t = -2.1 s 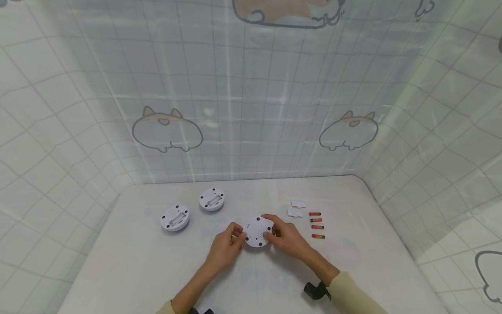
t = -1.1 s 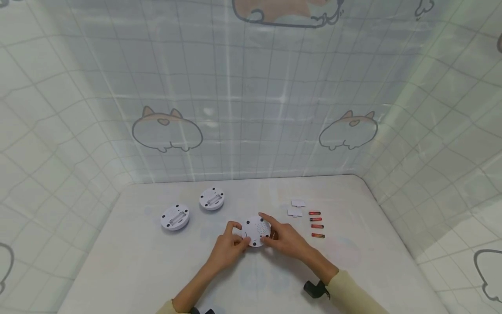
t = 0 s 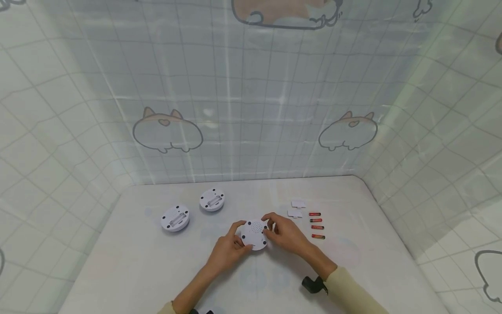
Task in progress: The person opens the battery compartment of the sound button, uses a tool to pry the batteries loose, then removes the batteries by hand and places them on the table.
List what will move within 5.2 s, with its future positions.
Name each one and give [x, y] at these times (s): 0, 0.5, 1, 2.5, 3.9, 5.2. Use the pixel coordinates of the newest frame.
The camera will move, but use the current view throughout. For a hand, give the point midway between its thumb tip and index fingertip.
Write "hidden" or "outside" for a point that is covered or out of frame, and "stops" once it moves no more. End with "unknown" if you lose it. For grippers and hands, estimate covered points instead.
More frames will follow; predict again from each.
right hand: [256, 228] [253, 232] [253, 233] [251, 238] [250, 240] [252, 244]

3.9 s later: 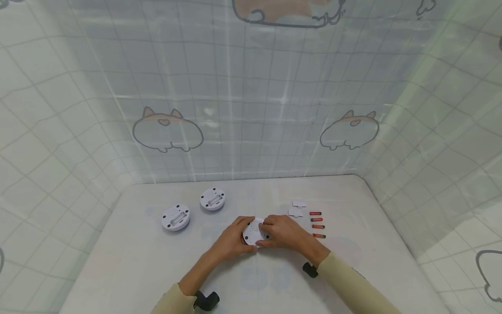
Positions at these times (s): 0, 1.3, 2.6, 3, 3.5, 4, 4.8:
white battery cover: [255, 239] [256, 241] [255, 240] [256, 239] [263, 238] [288, 234] [290, 225]
right hand: [251, 239] [253, 243] [252, 247] [252, 247] [258, 245] [282, 239] [286, 234]

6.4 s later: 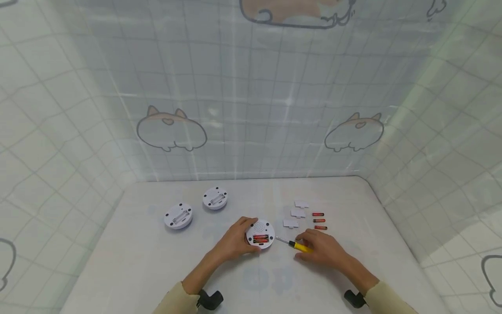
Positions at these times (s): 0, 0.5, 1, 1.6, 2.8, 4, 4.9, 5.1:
yellow-handled screwdriver: [298, 246] [297, 244] [297, 232] [293, 235] [288, 234] [279, 233] [289, 229] [291, 229]
right hand: [289, 253] [288, 249] [290, 237] [282, 239] [281, 240] [271, 239] [280, 235] [281, 234]

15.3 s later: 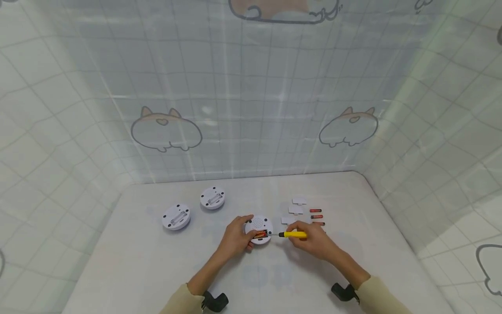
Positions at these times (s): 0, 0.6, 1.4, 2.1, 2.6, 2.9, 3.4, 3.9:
yellow-handled screwdriver: [290, 234] [296, 234] [294, 241] [292, 244] [288, 244] hidden hidden hidden
right hand: [283, 238] [289, 241] [290, 246] [289, 252] [276, 237] [260, 234] [259, 238] [265, 238]

